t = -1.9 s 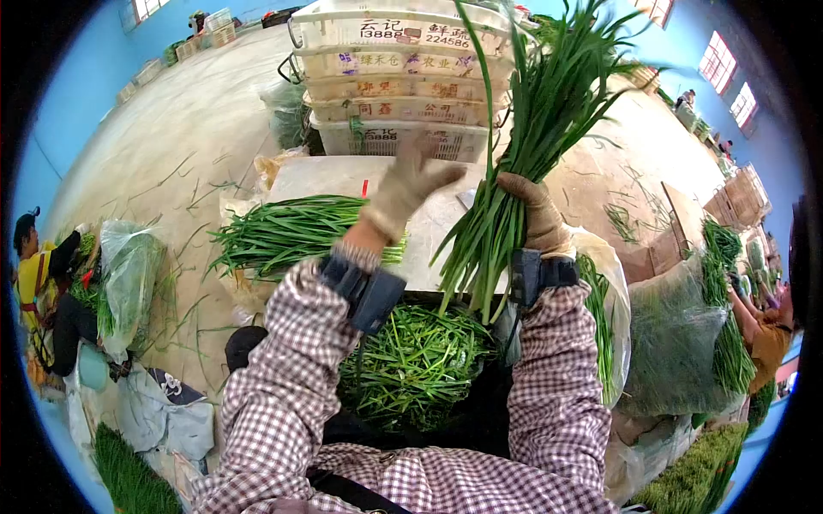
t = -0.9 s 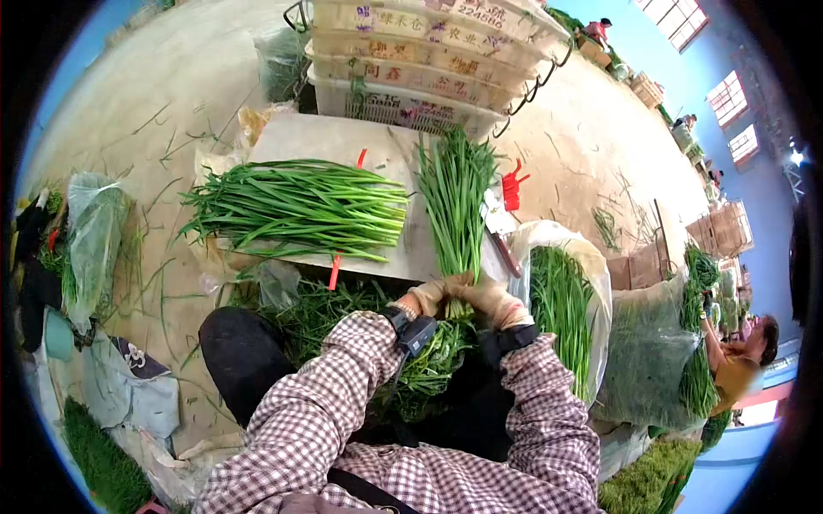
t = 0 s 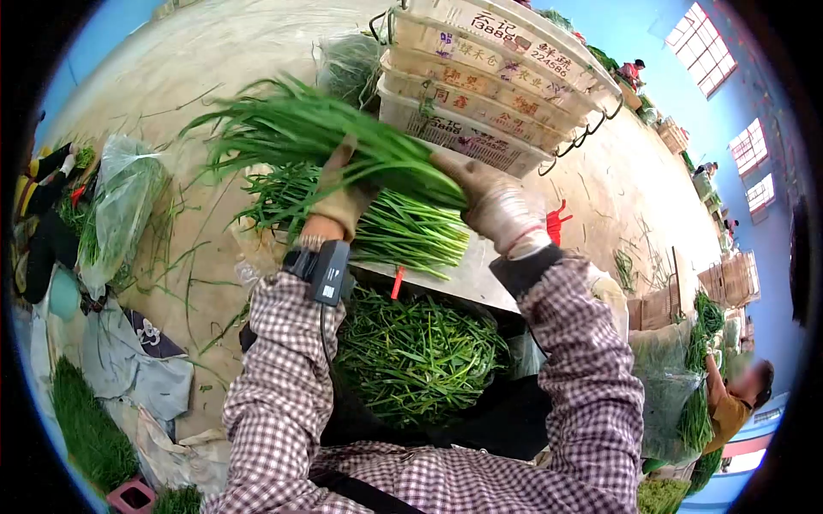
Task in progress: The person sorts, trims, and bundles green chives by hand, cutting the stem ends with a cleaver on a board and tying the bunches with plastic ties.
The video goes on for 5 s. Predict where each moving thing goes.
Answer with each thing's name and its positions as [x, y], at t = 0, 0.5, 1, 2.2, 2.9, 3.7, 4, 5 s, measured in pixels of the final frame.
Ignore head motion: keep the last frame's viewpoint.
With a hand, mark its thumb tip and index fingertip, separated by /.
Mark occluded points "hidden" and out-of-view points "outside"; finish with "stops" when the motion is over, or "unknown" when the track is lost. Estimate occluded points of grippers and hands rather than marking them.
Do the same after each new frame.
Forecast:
handful of green chives: [341, 139] [369, 189] hidden hidden hidden hidden hidden hidden
large bunch of green chives: [366, 221] [362, 218] [360, 206] [373, 207] [378, 201] [380, 203] [367, 205] [371, 218]
left hand: [360, 143]/[374, 134] [306, 157]/[293, 146] [425, 235]/[444, 184] [405, 247]/[426, 195] [410, 245]/[432, 196] [407, 247]/[427, 196] [408, 247]/[424, 196] [432, 238]/[443, 201]
right hand: [475, 203]/[435, 160] [465, 224]/[428, 194] [450, 229]/[430, 196] [494, 211]/[495, 195] [469, 253]/[465, 245] [478, 243]/[477, 235] [521, 237]/[536, 222] [448, 214]/[446, 215]

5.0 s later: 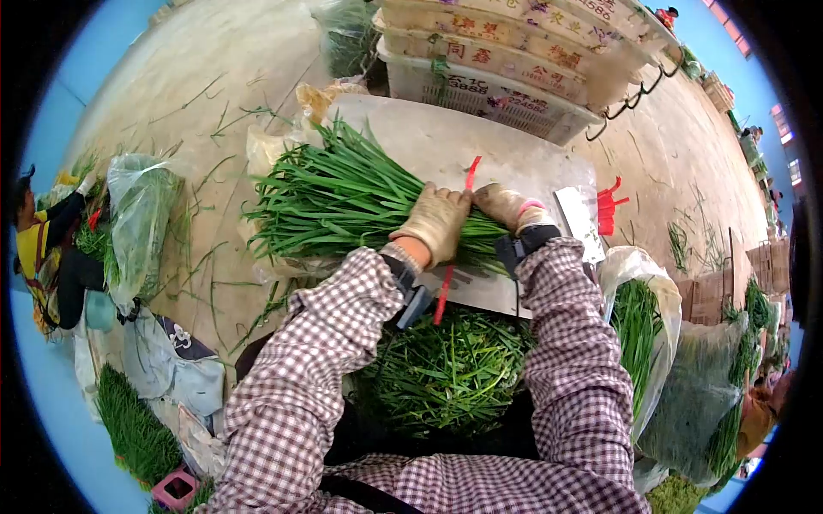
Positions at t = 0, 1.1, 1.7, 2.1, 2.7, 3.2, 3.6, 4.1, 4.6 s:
large bunch of green chives: [379, 212] [438, 223] [418, 225] [400, 217] [407, 219] [405, 229] [412, 235] [388, 235] [389, 238]
red plastic tie: [446, 283] [446, 283] [501, 198] [488, 231] [491, 254] stops
left hand: [450, 240]/[462, 191] [467, 273]/[482, 215] [466, 263]/[500, 213] [485, 271]/[495, 220] [483, 269]/[490, 222] [473, 254]/[493, 227] [488, 277]/[482, 248] stops
right hand: [472, 203]/[471, 203] [492, 256]/[507, 213] [502, 279]/[501, 265] [505, 196]/[501, 191] [520, 208]/[509, 208] [501, 240]/[496, 229] [506, 277]/[522, 262] [516, 253]/[519, 229] [510, 259]/[513, 252]

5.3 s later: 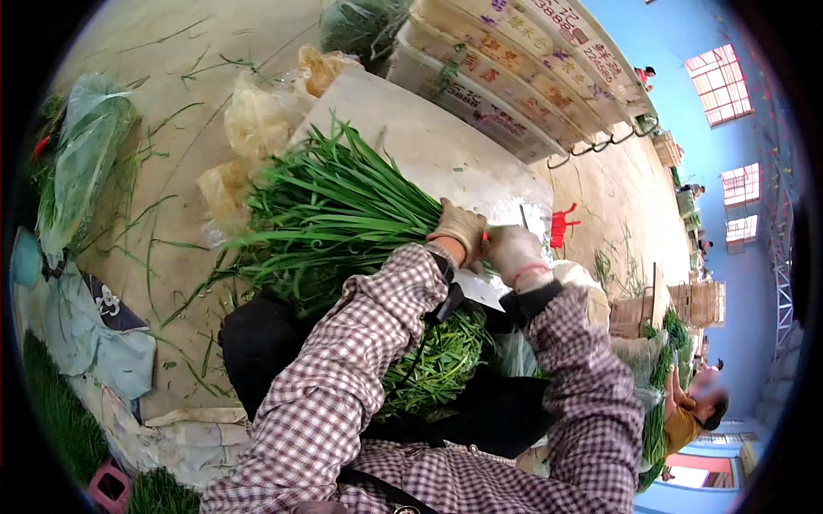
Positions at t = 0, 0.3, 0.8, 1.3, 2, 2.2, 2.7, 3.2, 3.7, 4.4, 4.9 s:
large bunch of green chives: [373, 218] [372, 239] [377, 213] [603, 146] [563, 400] [574, 359] [484, 152] [408, 197] stops
red plastic tie: [485, 236] [497, 232] [534, 217] [612, 141] [568, 347] [594, 330] hidden hidden hidden hidden hidden
left hand: [472, 257]/[474, 228] [479, 256]/[445, 209] [556, 398]/[565, 349] [532, 484]/[553, 449] [559, 343]/[572, 252] [609, 329]/[595, 214] [583, 249]/[639, 163] [469, 249]/[484, 206] [465, 249]/[486, 208] [463, 252]/[487, 203] [466, 256]/[489, 206]
right hand: [485, 246]/[493, 247] [491, 212]/[490, 204] [552, 189]/[562, 183] [643, 192]/[636, 179] [636, 339]/[640, 340] [641, 320]/[647, 319] [515, 241]/[510, 185] [491, 262]/[495, 254] [503, 240]/[504, 236] [515, 247]/[515, 249] [501, 252]/[502, 247]

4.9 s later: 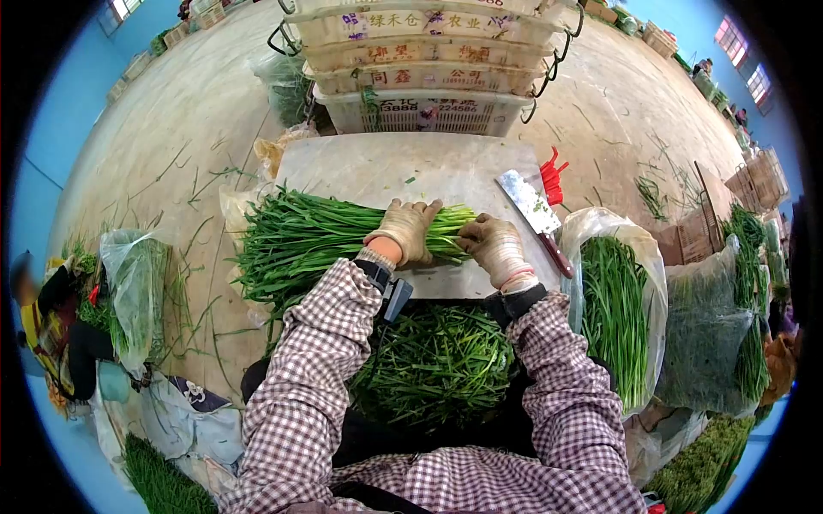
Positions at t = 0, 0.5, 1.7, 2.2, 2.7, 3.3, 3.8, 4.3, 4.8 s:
large bunch of green chives: [350, 236] [358, 235] [369, 235] [368, 245] [364, 247] [356, 248] [355, 246] [367, 246] [366, 248]
cleaver with wooden handle: [532, 212] [532, 212] [532, 212] [533, 208] [524, 219] [526, 225] [526, 225] [525, 219] [504, 256]
left hand: [431, 261]/[436, 202] [432, 263]/[437, 200] [451, 263]/[446, 204] [443, 273]/[450, 213] [440, 276]/[445, 215] [428, 270]/[445, 215] [438, 272]/[443, 218] [445, 273]/[439, 220] [437, 262]/[440, 227]
right hand: [461, 242]/[465, 236] [462, 230]/[465, 229] [508, 233]/[512, 225] [548, 252]/[548, 230] [526, 246]/[525, 235] [468, 247]/[468, 244] [487, 247]/[483, 242] [526, 257]/[532, 236] [500, 309]/[509, 295]

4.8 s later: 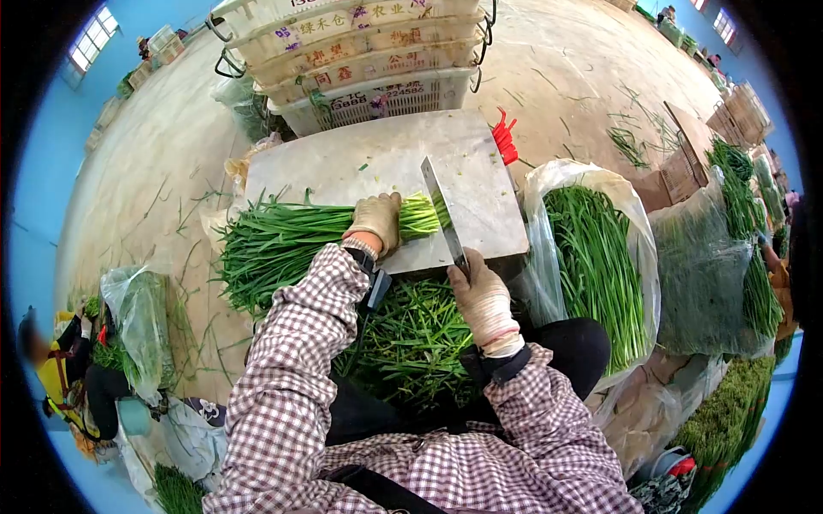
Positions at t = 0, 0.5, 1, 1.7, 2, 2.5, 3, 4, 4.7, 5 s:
large bunch of green chives: [324, 235] [322, 239] [317, 243] [318, 230] [320, 231] [316, 234] [207, 229] [336, 407] [306, 444] [468, 453]
red plastic tie: hidden hidden hidden hidden hidden [352, 240] [236, 241] [376, 391] [318, 447] [508, 469]
cleaver with wooden handle: [444, 215] [427, 220] [442, 189] [409, 200] [419, 210] [473, 157] [401, 298] hidden [463, 208] [463, 208]
cut chive stem ends: hidden hidden [433, 204] [433, 204] [433, 204] [433, 204] [405, 335] hidden hidden hidden
left hand: [394, 236]/[391, 203] [390, 238]/[393, 204] [390, 243]/[379, 204] [387, 238]/[380, 202] [390, 240]/[380, 197] [366, 249]/[356, 196] [226, 259]/[193, 200] [356, 401]/[331, 290] [276, 448]/[292, 296] [468, 455]/[490, 298]
right hand: [452, 267]/[462, 253] [435, 265]/[449, 265] [449, 228]/[454, 230] [416, 230]/[427, 231] [427, 244]/[437, 247] [496, 181]/[496, 176] [450, 308]/[441, 290] [371, 239]/[341, 224] [330, 466]/[396, 267] [636, 383]/[623, 241]

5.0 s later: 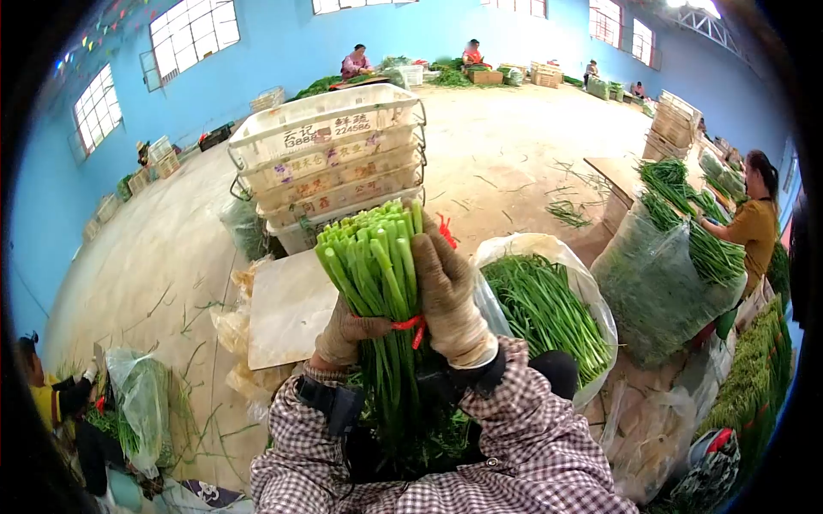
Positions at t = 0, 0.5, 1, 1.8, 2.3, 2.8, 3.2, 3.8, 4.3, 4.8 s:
large bunch of green chives: [392, 328] [387, 295] [731, 392] hidden hidden hidden hidden hidden hidden hidden
red plastic tie: [411, 325] [382, 254] hidden hidden hidden hidden hidden hidden hidden hidden
left hand: [392, 326]/[391, 262] [360, 245]/[384, 216] [720, 307]/[713, 301] [580, 238]/[570, 239] [498, 280]/[492, 283] [459, 299]/[452, 292] [455, 309]/[451, 300] [452, 311]/[429, 261] [402, 395]/[407, 363] [394, 398]/[394, 357]
right hand: [417, 236]/[407, 210] [416, 405]/[444, 320] [657, 452]/[676, 434] unknown

